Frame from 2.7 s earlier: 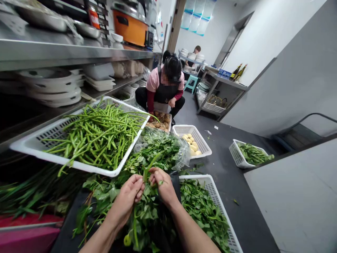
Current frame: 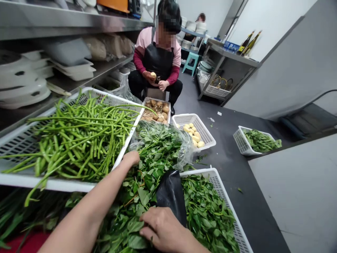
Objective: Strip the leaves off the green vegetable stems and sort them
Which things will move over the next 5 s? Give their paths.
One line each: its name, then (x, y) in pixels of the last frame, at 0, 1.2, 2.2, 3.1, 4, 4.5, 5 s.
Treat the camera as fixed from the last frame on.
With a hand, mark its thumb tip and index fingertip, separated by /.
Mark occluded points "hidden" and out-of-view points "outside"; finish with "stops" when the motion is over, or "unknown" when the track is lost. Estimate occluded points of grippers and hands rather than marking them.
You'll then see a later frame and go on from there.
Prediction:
slender leafy green stem: hidden (128, 203) (131, 216) (127, 238) outside (145, 251) (121, 240)
right hand: (141, 233)/(140, 229) (169, 189)/(167, 190) (191, 171)/(187, 173) (189, 208)/(187, 187) (141, 220)/(135, 202) (137, 208)/(138, 212) (152, 210)/(149, 222)

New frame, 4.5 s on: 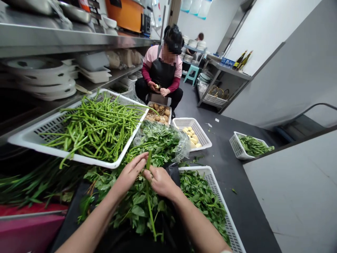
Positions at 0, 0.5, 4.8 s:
slender leafy green stem: (148, 195) (135, 178) hidden
left hand: (146, 162)/(149, 161) (133, 136)/(134, 143) (123, 171)/(124, 166)
right hand: (144, 171)/(144, 176) (154, 173)/(151, 183) (161, 160)/(163, 163)

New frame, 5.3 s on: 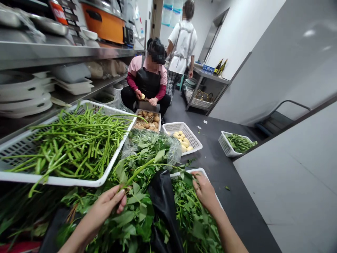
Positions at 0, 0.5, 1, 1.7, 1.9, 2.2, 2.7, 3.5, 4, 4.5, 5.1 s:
long leafy green stem: (129, 181) (136, 193) (131, 188) (119, 196) (117, 199) (123, 175) (121, 171) (100, 140) (89, 125) hidden hidden
left hand: (130, 189)/(125, 201) (141, 192)/(137, 204) (138, 185)/(137, 196) (130, 154)/(133, 157) (143, 155)/(142, 158) (137, 145)/(132, 145) (116, 134)/(116, 140) unknown

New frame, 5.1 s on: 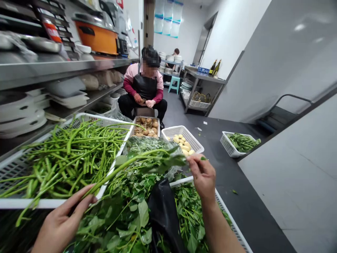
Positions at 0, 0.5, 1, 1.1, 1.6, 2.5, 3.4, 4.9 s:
thick curved leafy green stem: (124, 166) (114, 184) (116, 196) (112, 202) (119, 197) (138, 190) hidden (59, 140)
right hand: (188, 160)/(184, 161) (161, 173)/(163, 176) (170, 164)/(169, 167) (156, 191)/(155, 194) (187, 166)/(190, 175) (137, 188)/(142, 167) outside (163, 169)/(161, 167)

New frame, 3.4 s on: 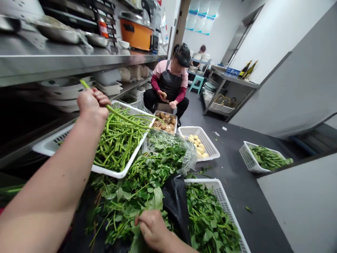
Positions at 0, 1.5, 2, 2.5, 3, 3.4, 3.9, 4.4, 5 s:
curved leafy green stem: hidden (156, 153) (161, 161) (164, 170) (159, 171) (167, 179) (160, 166) (138, 153) (107, 119)
right hand: (136, 223)/(129, 227) (181, 163)/(179, 160) (186, 160)/(183, 159) (186, 163)/(182, 170) (196, 172)/(198, 173) (182, 166)/(176, 166) (163, 169)/(162, 179) (145, 202)/(148, 215) (165, 157)/(163, 158)

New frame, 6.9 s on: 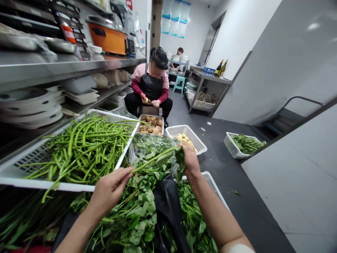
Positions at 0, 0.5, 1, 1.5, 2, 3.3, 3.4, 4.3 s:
thin leafy green stem: (150, 162) (141, 168) (150, 170) (153, 178) (147, 183) hidden hidden hidden
thin branching leafy green stem: hidden hidden hidden hidden hidden (138, 159) (137, 165) (136, 184)
left hand: (129, 174)/(132, 171) (133, 175)/(136, 172) (145, 177)/(149, 178) (151, 186)/(155, 177) (146, 156)/(149, 162) (118, 171)/(119, 169) (114, 179)/(116, 176) (117, 194)/(116, 194)
right hand: (182, 141)/(180, 148) (156, 163)/(159, 172) (186, 183)/(186, 171) (150, 171)/(150, 165) (143, 169)/(142, 184) (172, 159)/(170, 162) (169, 159)/(166, 161) (155, 173)/(159, 184)

